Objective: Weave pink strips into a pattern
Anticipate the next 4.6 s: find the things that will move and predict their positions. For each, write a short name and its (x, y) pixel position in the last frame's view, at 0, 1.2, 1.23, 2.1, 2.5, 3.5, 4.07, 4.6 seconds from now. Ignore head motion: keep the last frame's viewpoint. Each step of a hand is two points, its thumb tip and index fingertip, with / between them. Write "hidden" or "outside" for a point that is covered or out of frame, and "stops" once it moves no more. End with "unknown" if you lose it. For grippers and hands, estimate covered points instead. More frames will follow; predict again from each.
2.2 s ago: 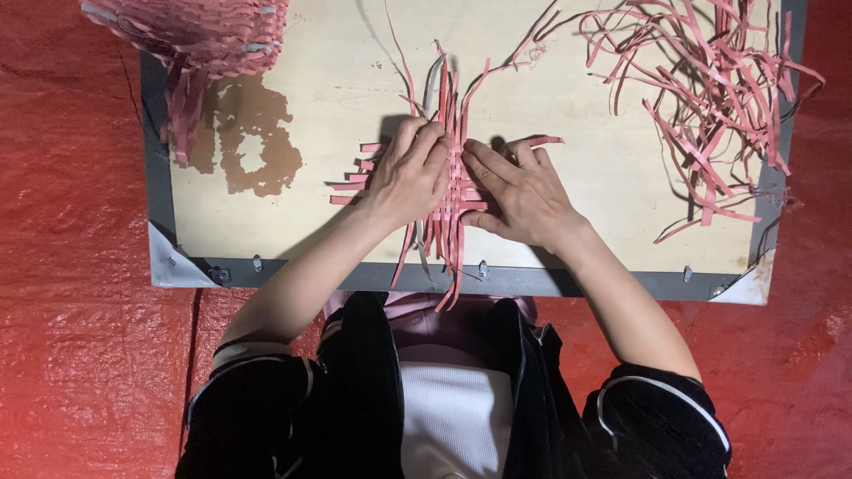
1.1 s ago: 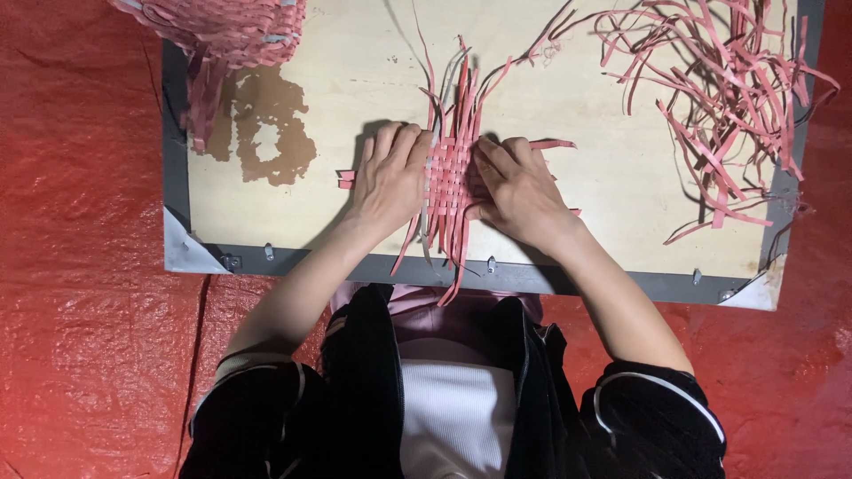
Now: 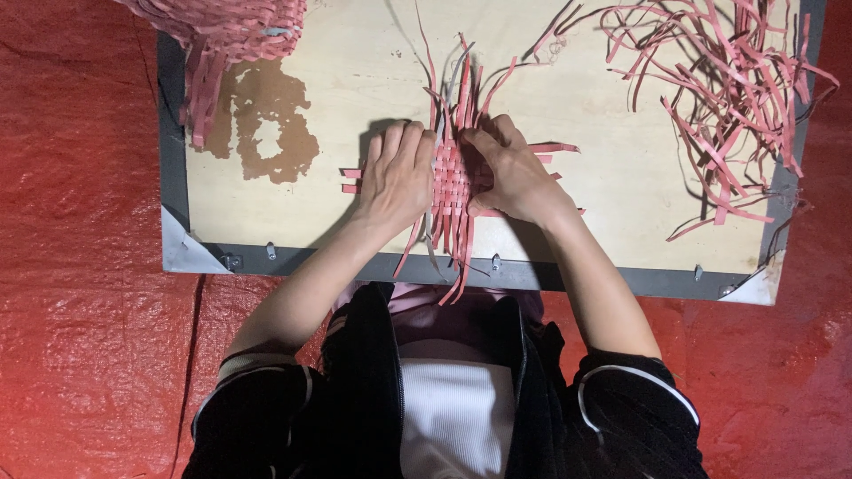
left hand: (423, 159)/(431, 136) (418, 209)/(418, 174) (416, 213)/(418, 175) (417, 193)/(406, 192) (412, 188)/(405, 189) (419, 204)/(410, 187) stops
right hand: (472, 217)/(465, 138) (470, 213)/(469, 142) (470, 213)/(469, 142) (477, 207)/(469, 155) (477, 203)/(471, 173) (488, 216)/(476, 181) (474, 200)/(482, 193) (481, 199)/(483, 182)

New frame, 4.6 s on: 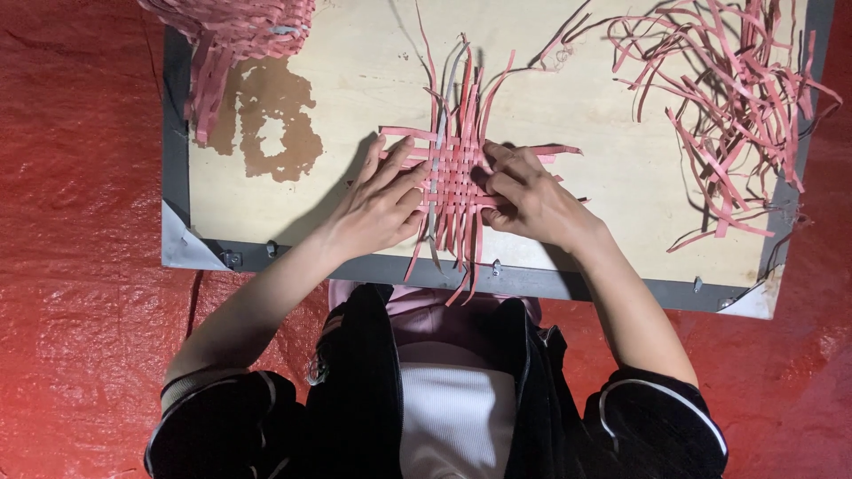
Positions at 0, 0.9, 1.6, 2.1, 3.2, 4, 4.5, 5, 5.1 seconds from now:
left hand: (423, 209)/(412, 198) (424, 209)/(422, 184) (418, 208)/(418, 171) (418, 207)/(420, 174) (416, 210)/(419, 164) (416, 212)/(421, 164) (418, 214)/(424, 143) (417, 217)/(430, 150) (418, 218)/(430, 151)
right hand: (486, 209)/(490, 193) (475, 213)/(487, 195) (481, 212)/(487, 174) (479, 212)/(483, 168) (479, 218)/(485, 169) (480, 219)/(484, 162) (480, 219)/(475, 146) (483, 216)/(467, 149) (482, 215)/(466, 150)

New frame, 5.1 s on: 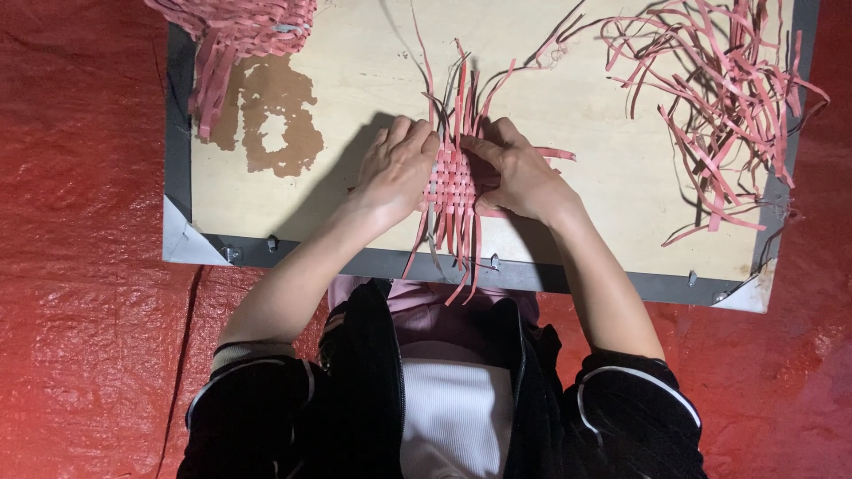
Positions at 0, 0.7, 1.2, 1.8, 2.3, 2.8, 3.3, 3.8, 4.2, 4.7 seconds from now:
left hand: (420, 211)/(432, 145) (424, 207)/(432, 150) (424, 208)/(434, 158) (426, 205)/(434, 160) (432, 174)/(450, 149) (410, 222)/(435, 154) (427, 219)/(436, 161) (430, 224)/(437, 161) (436, 223)/(439, 158) (454, 199)/(440, 165)
right hand: (484, 208)/(468, 144) (476, 211)/(473, 148) (481, 217)/(471, 146) (468, 227)/(461, 139) (467, 229)/(463, 138) (466, 230)/(461, 138) (464, 231)/(460, 138) (465, 229)/(461, 141) (462, 228)/(460, 140) (450, 220)/(463, 138)

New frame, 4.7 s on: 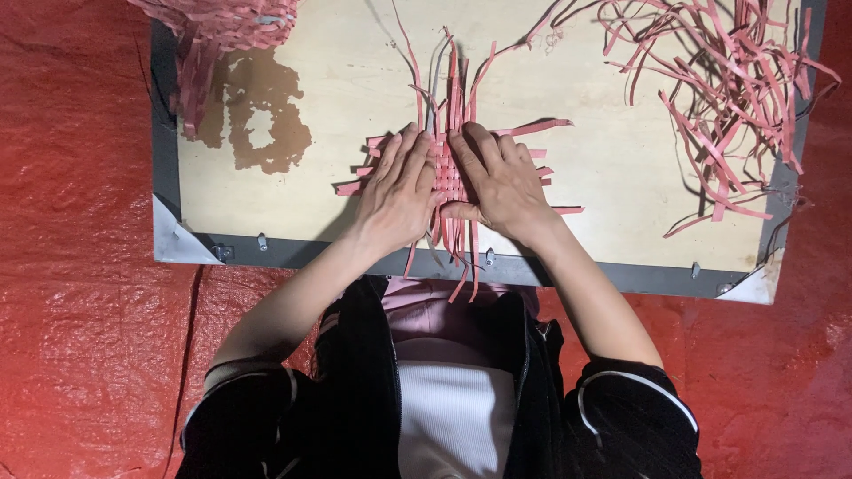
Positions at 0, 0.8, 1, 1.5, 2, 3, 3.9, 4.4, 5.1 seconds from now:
left hand: (446, 196)/(431, 161) (443, 189)/(437, 136) (444, 185)/(439, 135) (442, 171)/(441, 132) (442, 173)/(441, 134) (448, 171)/(453, 132) (453, 168)/(463, 132) (461, 178)/(463, 133) (478, 195)/(466, 131)
right hand: (442, 217)/(453, 133) (444, 220)/(453, 134) (442, 221)/(459, 134) (446, 220)/(458, 130) (442, 214)/(467, 130) (445, 202)/(460, 128) (479, 211)/(478, 150) (467, 219)/(472, 158) (474, 215)/(488, 176)

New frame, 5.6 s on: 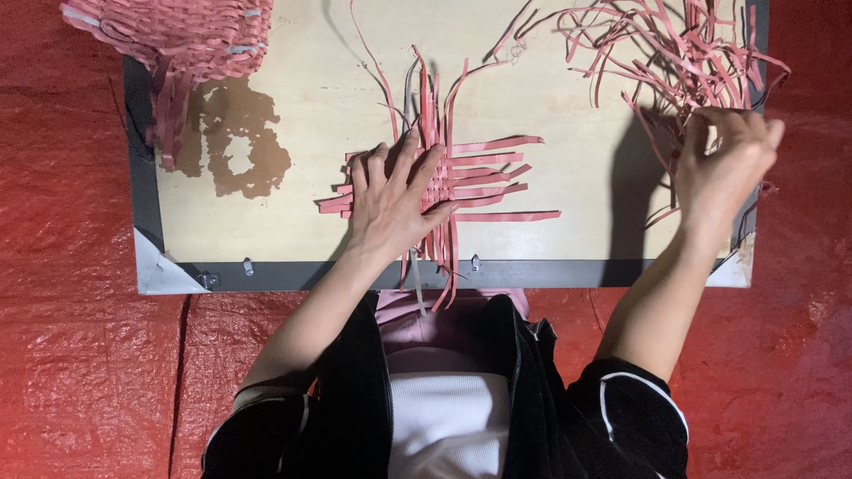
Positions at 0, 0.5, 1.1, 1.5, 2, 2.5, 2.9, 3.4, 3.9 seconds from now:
single long pink strip: hidden hidden hidden hidden hidden (727, 33) (582, 158) (549, 191) (494, 206)
right hand: (695, 115)/(697, 111) (676, 186)/(688, 168) (729, 174)/(735, 165) (701, 93)/(702, 79) outside/(637, 1) outside (576, 173)/(581, 150) (534, 215)/(540, 199) (483, 228)/(481, 214)

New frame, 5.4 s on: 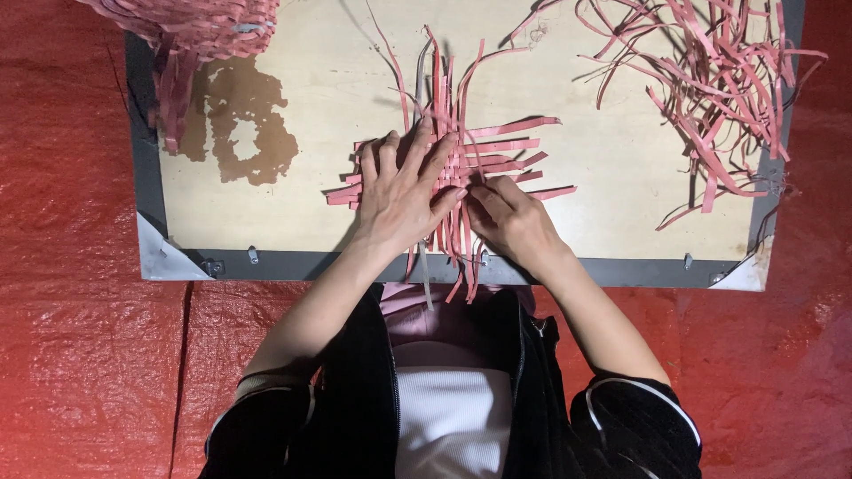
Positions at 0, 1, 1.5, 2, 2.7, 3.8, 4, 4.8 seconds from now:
single long pink strip: (479, 193) (613, 169) (593, 172) (525, 187) (495, 190) (471, 184) stops
right hand: (466, 204)/(470, 192) (604, 183)/(606, 167) (589, 179)/(590, 167) (526, 200)/(528, 195) (491, 178)/(491, 165) (477, 178)/(470, 176) (478, 182)/(468, 181) (502, 162)/(504, 166)

